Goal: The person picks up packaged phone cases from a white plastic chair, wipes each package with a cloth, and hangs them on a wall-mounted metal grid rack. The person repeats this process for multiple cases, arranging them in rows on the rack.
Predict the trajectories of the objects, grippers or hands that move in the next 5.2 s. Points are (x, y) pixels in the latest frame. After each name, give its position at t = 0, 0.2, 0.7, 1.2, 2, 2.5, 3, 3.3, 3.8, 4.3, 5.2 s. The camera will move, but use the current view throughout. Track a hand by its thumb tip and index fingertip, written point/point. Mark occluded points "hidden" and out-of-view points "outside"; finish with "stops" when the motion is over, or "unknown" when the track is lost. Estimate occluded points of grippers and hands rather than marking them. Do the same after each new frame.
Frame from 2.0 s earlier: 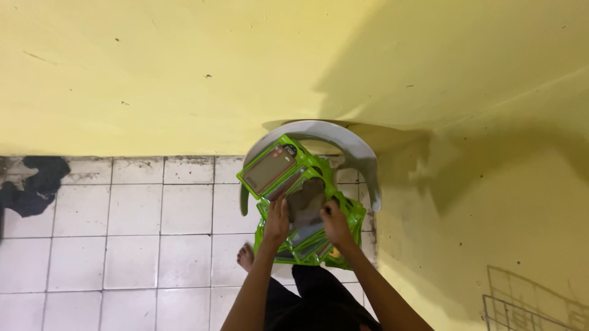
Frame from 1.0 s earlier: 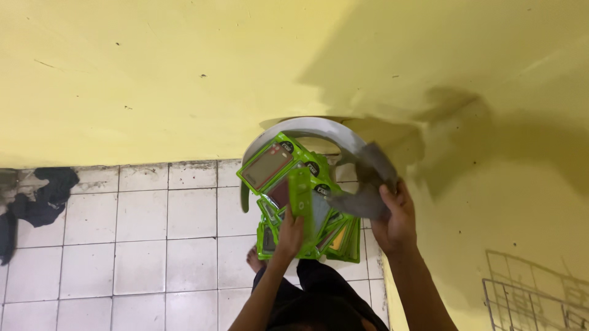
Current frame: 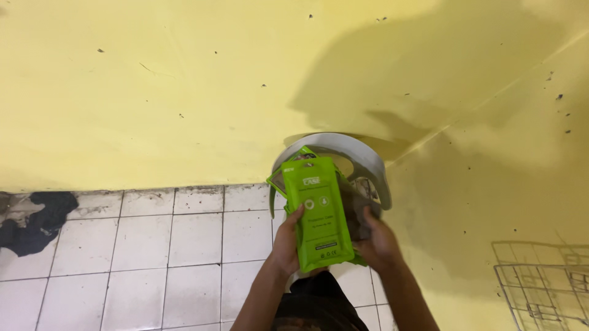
gray-brown wiping cloth: (355, 210) (377, 188) (292, 209) (336, 202) (293, 183) (295, 235) (354, 191) (326, 175) (303, 185) (308, 185) (308, 185)
clear phone case in green package: (318, 213) (314, 212) (291, 189) (306, 213) (293, 211) (250, 180) (296, 211) (297, 215) (282, 210) (274, 222) outside
left hand: (300, 207)/(324, 206) (296, 201)/(324, 202) (269, 183)/(299, 172) (308, 201)/(302, 171) (263, 196)/(294, 184) (220, 166)/(257, 151) (281, 204)/(300, 204) (283, 211)/(303, 209) (269, 212)/(286, 207) (256, 225)/(272, 221) (2, 316)/(16, 315)
right hand: (366, 209)/(351, 202) (368, 213)/(376, 180) (302, 253)/(288, 209) (339, 231)/(346, 210) (276, 225)/(278, 186) (295, 275)/(286, 249) (358, 198)/(360, 184) (331, 181)/(327, 161) (305, 204)/(299, 184) (295, 204)/(297, 209) (65, 272)/(76, 277)

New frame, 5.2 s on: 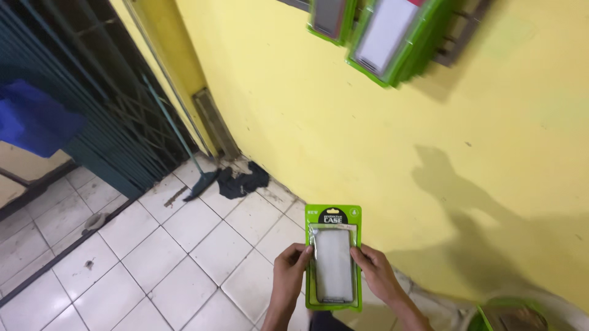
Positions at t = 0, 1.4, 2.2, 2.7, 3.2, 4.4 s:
clear phone case in green package: (333, 258) outside outside outside outside hidden
left hand: (310, 250)/(314, 255) outside outside (331, 43)/(327, 44) (319, 142)/(319, 143) outside
right hand: (353, 250)/(346, 256) (361, 11)/(359, 23) (394, 16)/(387, 33) (360, 75)/(358, 83) (342, 192)/(334, 195) outside

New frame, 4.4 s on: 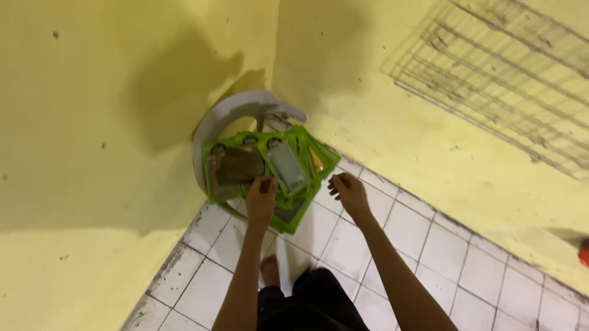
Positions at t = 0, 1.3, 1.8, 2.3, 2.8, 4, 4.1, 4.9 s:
gray-brown wiping cloth: (239, 166) (239, 168) (246, 160) (220, 199) (235, 211) (249, 196) (240, 200) (201, 205)
blue phone case in green package: (285, 165) (238, 212) (245, 232) (262, 217) (235, 205) (250, 207) (246, 209) (245, 212)
left hand: (275, 181)/(272, 181) (226, 202)/(220, 204) (228, 235)/(229, 226) (230, 220)/(241, 199) (206, 224)/(227, 198) (231, 210)/(236, 184) (208, 228)/(231, 194) (195, 230)/(206, 192)
right hand: (334, 176)/(330, 181) (264, 182)/(249, 162) (252, 157)/(247, 152) (241, 257)/(210, 208) (259, 261)/(231, 228) (267, 223)/(243, 209) (261, 221)/(238, 207) (217, 235)/(187, 219)

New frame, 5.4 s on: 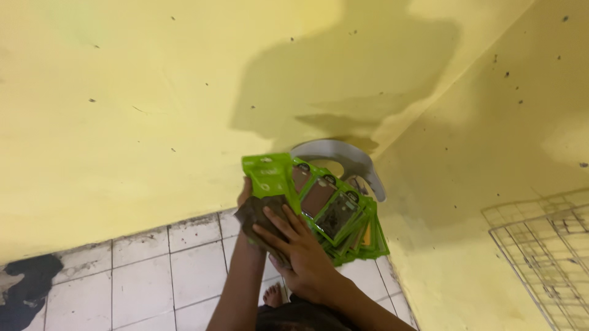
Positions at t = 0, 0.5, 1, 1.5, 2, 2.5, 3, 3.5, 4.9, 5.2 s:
gray-brown wiping cloth: (264, 222) (342, 198) (332, 191) (313, 206) (326, 202) stops
blue phone case in green package: (272, 202) (280, 219) (296, 226) (293, 228) (245, 257) (110, 308) outside outside outside outside
left hand: (244, 175)/(272, 163) (256, 196)/(286, 187) (276, 203)/(300, 197) (271, 208)/(296, 198) (210, 246)/(237, 224) outside outside outside outside outside
right hand: (272, 258)/(256, 228) (358, 191)/(349, 189) (332, 185)/(333, 174) (312, 222)/(309, 200) (258, 233)/(256, 218) (93, 292)/(91, 292) outside outside outside outside

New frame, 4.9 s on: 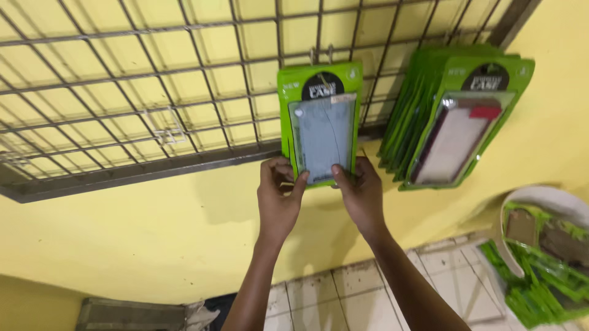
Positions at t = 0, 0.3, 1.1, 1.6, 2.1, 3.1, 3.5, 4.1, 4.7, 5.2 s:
gray-brown wiping cloth: (563, 245) (563, 245) (563, 245) (563, 245) (551, 235) (549, 227) outside outside outside outside
blue phone case in green package: (323, 127) (291, 117) hidden hidden hidden hidden hidden hidden hidden hidden
red-edged phone case in green package: (521, 226) (521, 226) (521, 226) (521, 226) (517, 210) (519, 210) (561, 223) outside outside outside
left hand: (305, 173)/(287, 161) (322, 227)/(312, 216) (555, 304)/(545, 298) (574, 239)/(551, 219) (554, 235)/(554, 200) (552, 203)/(548, 189) outside/(585, 215) outside outside outside
right hand: (335, 167)/(341, 163) (345, 234)/(349, 227) outside outside outside outside outside outside outside outside

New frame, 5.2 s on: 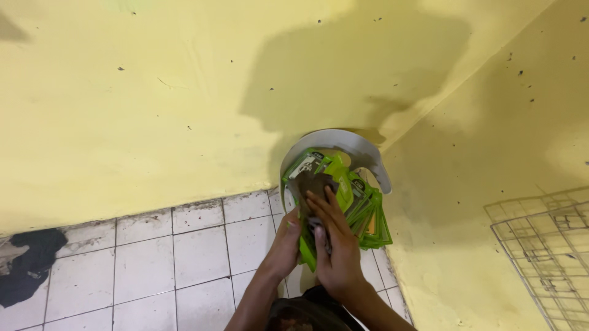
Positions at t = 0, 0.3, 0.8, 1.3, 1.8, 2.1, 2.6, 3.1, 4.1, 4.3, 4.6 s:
gray-brown wiping cloth: (313, 196) (314, 223) (356, 246) (328, 203) (284, 175) (275, 207) (309, 217) (344, 178) (326, 179) (329, 177) (327, 191)
red-edged phone case in green package: (322, 210) (311, 195) (347, 203) (288, 201) (298, 209) (289, 199) (297, 203) (303, 202) (310, 202) (301, 210) (255, 235)
left hand: (290, 218)/(310, 201) (256, 211)/(289, 178) (314, 208)/(294, 186) (277, 194)/(282, 178) (275, 194)/(300, 187) (263, 189)/(287, 183) (276, 190)/(298, 190) (284, 193)/(302, 192) (296, 197)/(309, 199) (287, 203)/(301, 204) (232, 229)/(253, 222)
right hand: (319, 225)/(311, 203) (337, 227)/(318, 213) (360, 218)/(350, 206) (338, 202)/(328, 191) (280, 205)/(273, 171) (278, 236)/(270, 204) (316, 248)/(305, 223) (347, 191)/(346, 182) (323, 209)/(320, 185) (320, 204)/(319, 189) (274, 217)/(276, 229)

